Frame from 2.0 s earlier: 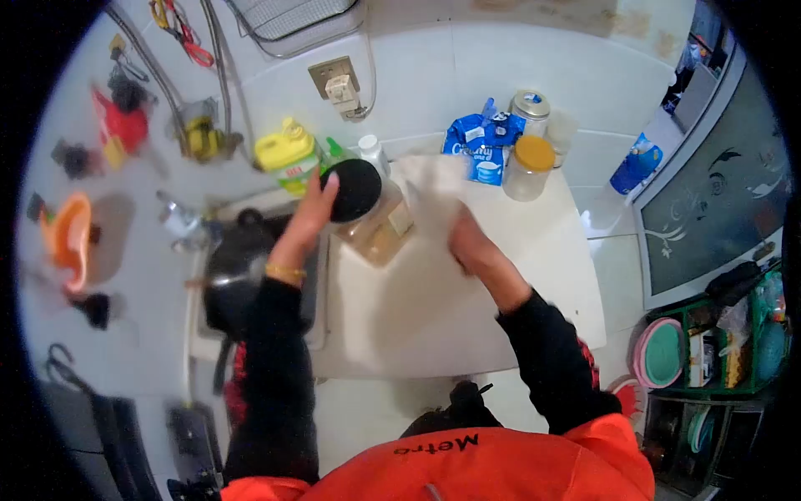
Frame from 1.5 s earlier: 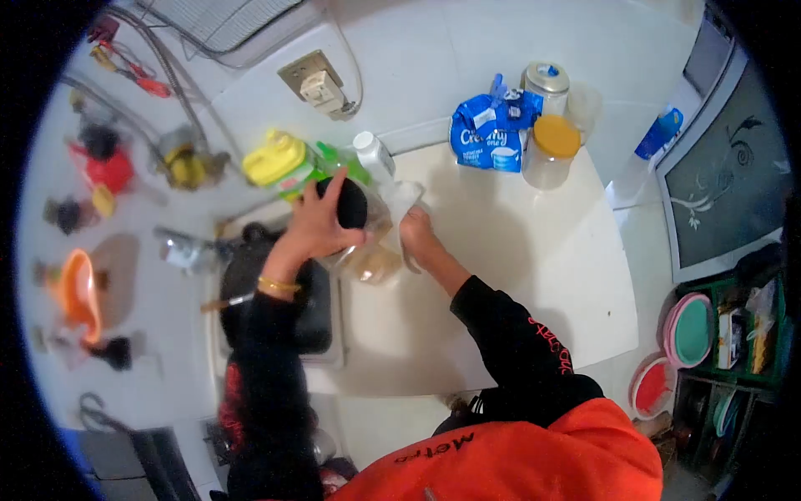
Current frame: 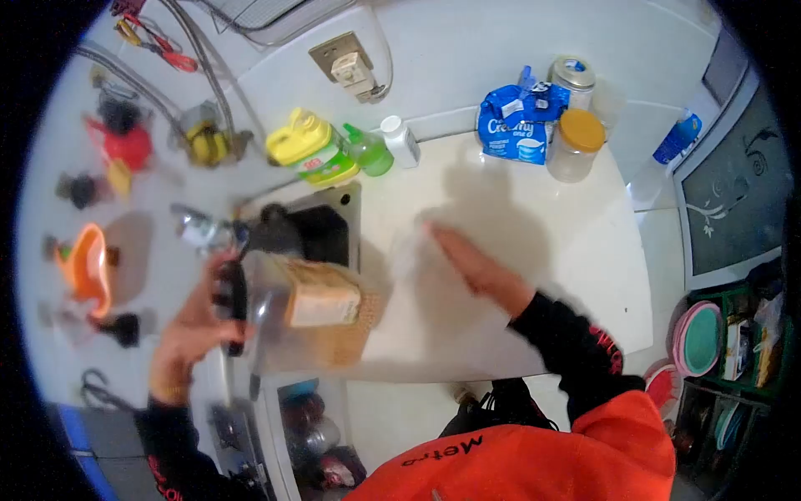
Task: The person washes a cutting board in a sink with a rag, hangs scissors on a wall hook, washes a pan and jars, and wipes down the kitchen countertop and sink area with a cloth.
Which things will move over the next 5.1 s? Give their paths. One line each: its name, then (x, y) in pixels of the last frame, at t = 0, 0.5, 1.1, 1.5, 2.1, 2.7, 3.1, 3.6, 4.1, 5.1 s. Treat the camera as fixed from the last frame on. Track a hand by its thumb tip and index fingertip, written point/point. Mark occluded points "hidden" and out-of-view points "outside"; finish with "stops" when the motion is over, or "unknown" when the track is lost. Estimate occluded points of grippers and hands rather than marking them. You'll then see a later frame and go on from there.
large clear jar with black lid: (300, 313) (307, 322) (435, 158) (478, 124) (471, 122) stops
white cleaning cloth: (417, 248) (450, 149) (462, 173) (556, 276) (563, 296) (483, 108) (506, 157) (521, 141) (544, 222) (621, 247)
blue plastic bag with clip: (521, 121) (521, 121) (521, 121) (521, 121) (515, 109) (388, 263) (394, 302) (411, 266) (479, 166) (500, 207)
left hand: (251, 334)/(237, 259) (269, 349)/(246, 279) (369, 172)/(362, 102) (446, 115)/(437, 73) (494, 94)/(486, 87) (355, 272)/(353, 262) (355, 304)/(353, 299) (376, 273)/(374, 265) (459, 170)/(456, 163) (474, 185)/(474, 171)
right hand: (426, 230)/(412, 237) (439, 169)/(444, 147) (459, 201)/(452, 186) (516, 301)/(502, 276) (538, 265)/(527, 250) (498, 118)/(490, 111) (495, 171)/(490, 157) (527, 148)/(525, 142) (552, 216)/(539, 210) (655, 238)/(630, 217)

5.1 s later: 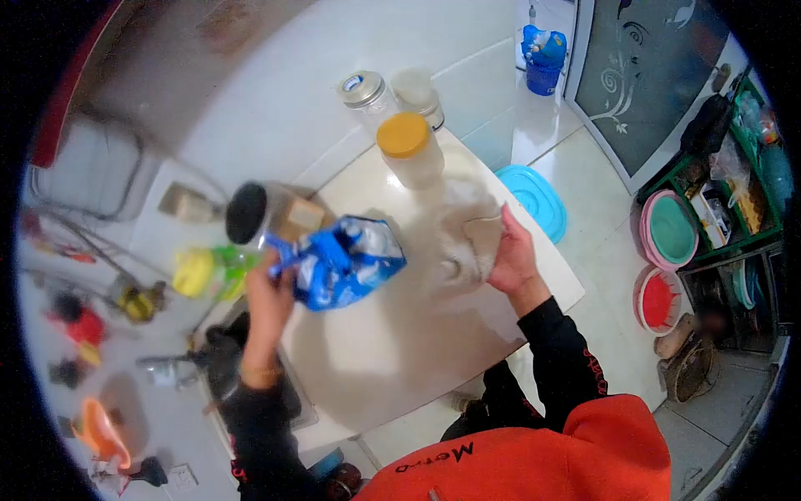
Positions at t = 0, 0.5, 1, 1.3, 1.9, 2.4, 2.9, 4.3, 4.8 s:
white cleaning cloth: (466, 238) (509, 283) (481, 255) (433, 257) (406, 247) (443, 256) (449, 257) (455, 204) (450, 199)
blue plastic bag with clip: (343, 262) (343, 163) (334, 149) stops
clear jar with yellow lid: (411, 149) (411, 149) (389, 164) (335, 271) (336, 217) (365, 184) (377, 167) stops
tall clear jar with silver lid: (369, 101) (369, 101) (369, 101) (369, 101) (369, 101) (369, 101) (382, 114) (384, 116) (387, 93)
left hand: (292, 269)/(288, 256) (310, 150)/(281, 127) (408, 170)/(379, 129) (331, 286)/(296, 242) (351, 226)/(315, 185) (371, 188)/(336, 155) (382, 94)/(362, 67) (377, 108)/(362, 80) (458, 94)/(430, 56)
right hand: (504, 203)/(462, 202) (548, 243)/(519, 236) (514, 225)/(481, 220) (453, 209)/(425, 220) (391, 272)/(380, 251) (436, 304)/(418, 284) (441, 246)/(440, 245) (456, 220)/(433, 208) (453, 222)/(436, 210)

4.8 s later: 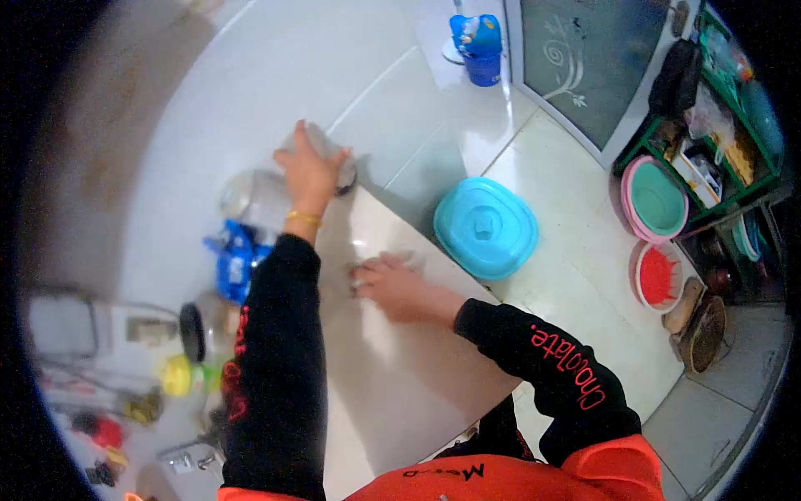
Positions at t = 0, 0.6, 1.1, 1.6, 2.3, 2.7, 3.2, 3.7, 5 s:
white cleaning cloth: (382, 267) (396, 202) (360, 196) (362, 182) (337, 203) (344, 174) (379, 253) (379, 253) (383, 302)
clear jar with yellow lid: (264, 298) (264, 298) (264, 298) (264, 298) (264, 298) (264, 298) (264, 298) (264, 298) (286, 277)
translucent plastic container of grains: (330, 163) (323, 168) (309, 172) (316, 165) (296, 139) (283, 149) (310, 171) (282, 183) (266, 201)
left hand: (350, 152)/(305, 119) (328, 164)/(284, 136) (344, 180)/(278, 154) (339, 158)/(288, 138) (311, 125)/(287, 121) (285, 130)/(267, 127) (321, 154)/(309, 156) (265, 235)/(252, 189) (292, 301)/(250, 256)
right hand: (383, 301)/(361, 293) (403, 203)/(397, 195) (357, 186)/(353, 175) (359, 174)/(352, 167) (333, 128)/(313, 140) (325, 212)/(322, 192) (347, 203)/(345, 166) (305, 202)/(296, 143) (396, 339)/(366, 336)

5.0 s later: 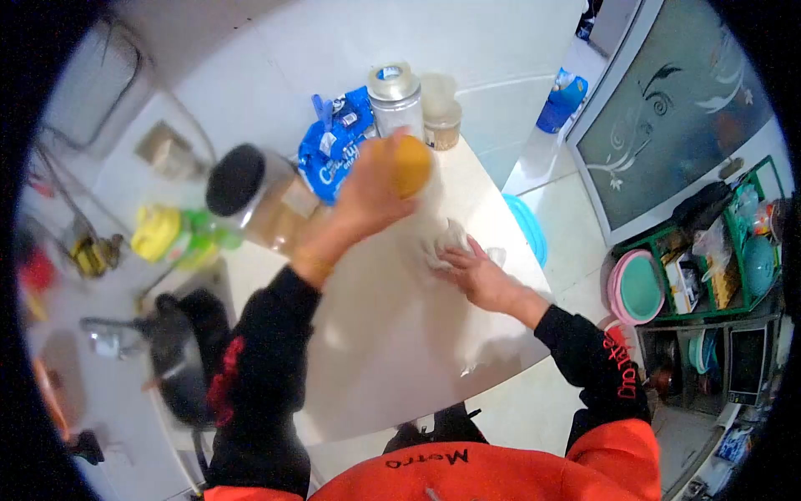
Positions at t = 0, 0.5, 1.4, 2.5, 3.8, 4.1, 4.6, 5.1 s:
white cleaning cloth: (451, 248) (487, 207) (397, 243) (393, 246) (420, 224) (437, 221) (282, 336) (522, 287)
clear jar with yellow lid: (411, 173) (453, 145) (448, 150) stops
left hand: (411, 196)/(408, 132) (458, 176)/(452, 125) (242, 212)/(192, 187) (253, 200)/(235, 158) (220, 279)/(197, 236) (256, 433)/(248, 421) (270, 474)/(266, 464) (298, 459)/(297, 449)
right hand: (464, 282)/(438, 268) (505, 241)/(491, 221) (405, 298)/(392, 261) (406, 299)/(396, 259) (440, 253)/(426, 233) (419, 254)/(421, 233) (282, 362)/(272, 356) (512, 318)/(514, 299)

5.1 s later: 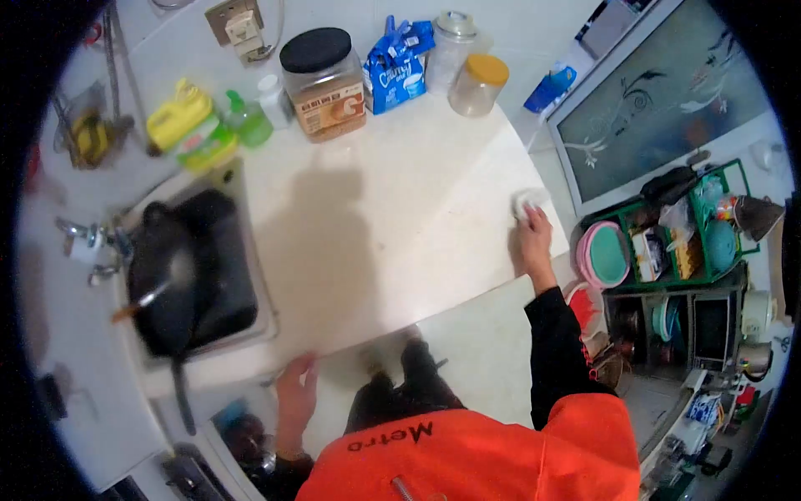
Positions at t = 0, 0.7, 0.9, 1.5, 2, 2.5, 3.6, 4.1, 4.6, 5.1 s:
white cleaning cloth: (527, 204) (282, 300) (276, 325) (211, 266) (190, 269) (311, 201) (279, 117) (284, 147) (281, 107) (278, 234)
small white bottle: (275, 101) (275, 101) (275, 101) (275, 101) (275, 101) (274, 95) (215, 243) (227, 151) (223, 214) (267, 121)
left hand: (315, 368)/(311, 358) (240, 420)/(238, 409) (248, 427)/(244, 416) (222, 426)/(215, 412) (185, 279)/(177, 263) (267, 99)/(252, 79) (186, 243)/(168, 224) (209, 154)/(189, 135) (205, 210)/(189, 190) (253, 117)/(236, 100)
right hand: (523, 222)/(526, 206) (295, 329)/(281, 315) (283, 343)/(278, 331) (213, 256)/(209, 250) (191, 248)/(185, 242) (322, 190)/(317, 183) (273, 123)/(277, 115) (297, 165)/(287, 141) (276, 116)/(281, 96) (279, 251)/(279, 247)

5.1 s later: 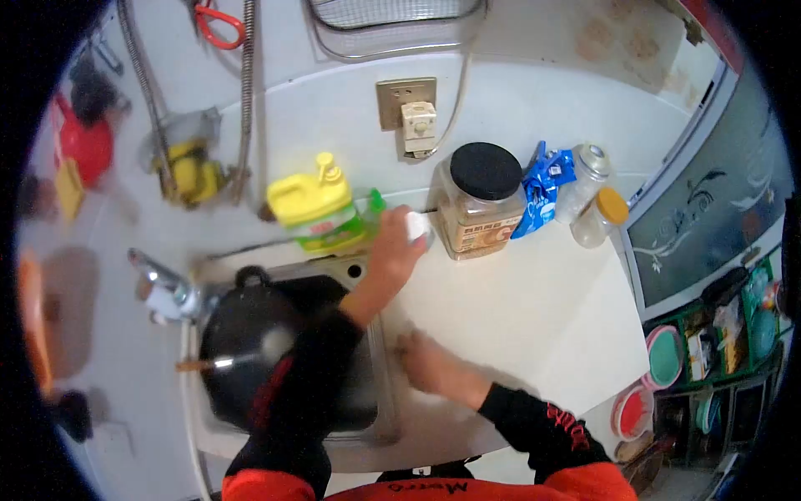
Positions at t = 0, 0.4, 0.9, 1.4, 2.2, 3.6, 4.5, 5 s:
white cleaning cloth: (407, 344) (419, 329) (382, 326) (360, 198) (375, 206) (424, 388) (369, 348) hidden
green pump soap bottle: (376, 210) (391, 228) (350, 305) (295, 359) (297, 383) (371, 249) stops
yellow dish detergent jug: (317, 209) (317, 209) (317, 209) (317, 209) (317, 209) (317, 209) (282, 324) (286, 385)
left hand: (420, 233)/(405, 207) (388, 209)/(379, 186) (317, 303)/(323, 292) (271, 357)/(267, 352) (271, 383)/(271, 376) (357, 230)/(362, 207) (232, 353)/(227, 332) (212, 418)/(208, 395)
right hand: (407, 362)/(405, 357) (423, 342)/(416, 320) (384, 292)/(366, 289) (365, 212)/(359, 193) (375, 226)/(379, 210) (430, 410)/(408, 403) (389, 332)/(378, 321) (318, 388)/(304, 369)

